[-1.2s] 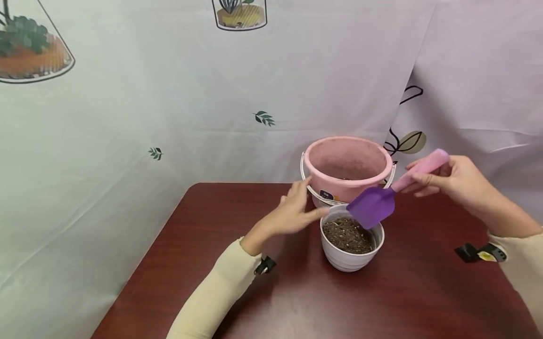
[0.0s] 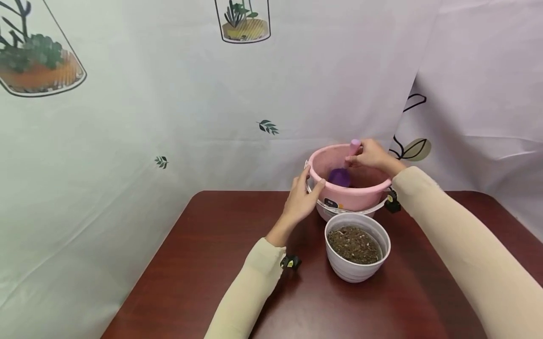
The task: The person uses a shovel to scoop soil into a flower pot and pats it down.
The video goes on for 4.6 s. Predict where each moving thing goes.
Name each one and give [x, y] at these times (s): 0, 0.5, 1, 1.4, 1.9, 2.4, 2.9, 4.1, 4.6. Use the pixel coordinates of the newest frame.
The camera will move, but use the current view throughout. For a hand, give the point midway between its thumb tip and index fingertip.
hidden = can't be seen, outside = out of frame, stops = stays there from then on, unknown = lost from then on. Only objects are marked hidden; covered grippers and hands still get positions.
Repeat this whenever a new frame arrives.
purple shovel with pink handle: [347, 166] [347, 170] [346, 170] [349, 170] [348, 174] [346, 175] [352, 166] [381, 156] [400, 163]
left hand: [314, 171] [314, 172] [315, 172] [315, 172] [314, 172] [314, 172] [314, 172] [311, 171] [323, 203]
right hand: [348, 157] [345, 168] [343, 174] [345, 175] [342, 178] [343, 172] [355, 156] [392, 146] [415, 153]

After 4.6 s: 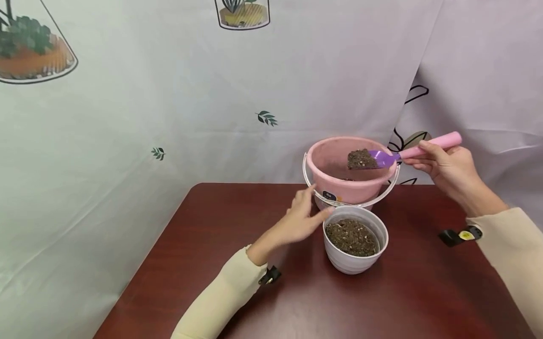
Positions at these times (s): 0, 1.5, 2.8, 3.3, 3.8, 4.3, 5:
purple shovel with pink handle: [400, 155] [410, 208] [400, 184] [391, 136] [360, 153] [354, 159] [350, 164]
left hand: [321, 196] [339, 229] [328, 227] [317, 179] [308, 162] [312, 162] [312, 162]
right hand: [416, 146] [423, 198] [413, 173] [405, 121] [362, 140] [353, 149] [348, 163]

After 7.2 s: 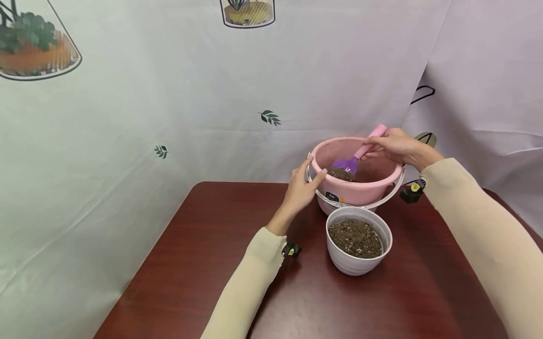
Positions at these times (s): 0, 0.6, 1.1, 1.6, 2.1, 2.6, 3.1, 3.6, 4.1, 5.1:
purple shovel with pink handle: [357, 156] [372, 151] [386, 148] [402, 161] [402, 197] [391, 211] [392, 208] [397, 206] [403, 198] [400, 200]
left hand: [317, 162] [315, 161] [315, 168] [327, 199] [337, 226] [340, 230] stops
right hand: [362, 143] [379, 137] [395, 135] [414, 148] [415, 185] [400, 198] [399, 194] [403, 192] [411, 187] [413, 186]

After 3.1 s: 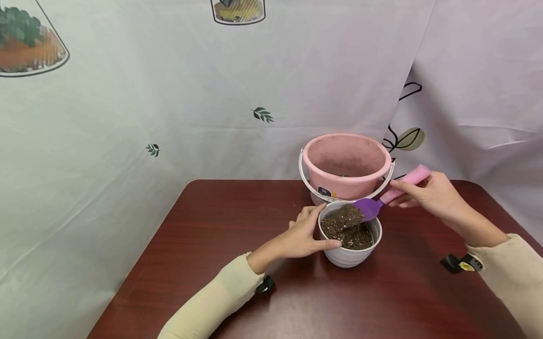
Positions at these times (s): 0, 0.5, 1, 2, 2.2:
purple shovel with pink handle: [381, 202] [385, 199] [391, 191] [389, 193] hidden
right hand: [388, 188] [391, 186] [399, 180] [401, 179] unknown

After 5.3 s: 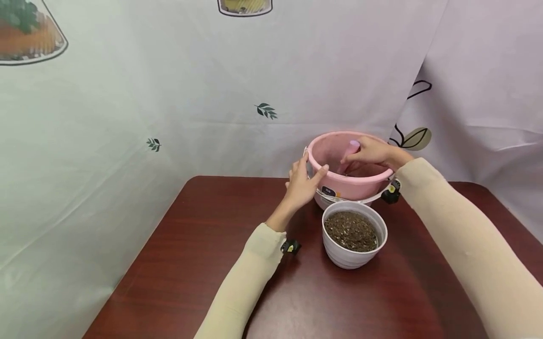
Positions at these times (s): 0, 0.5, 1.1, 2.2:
purple shovel with pink handle: [346, 161] [344, 164] [356, 152] hidden
right hand: [341, 162] [342, 156] [365, 138] unknown

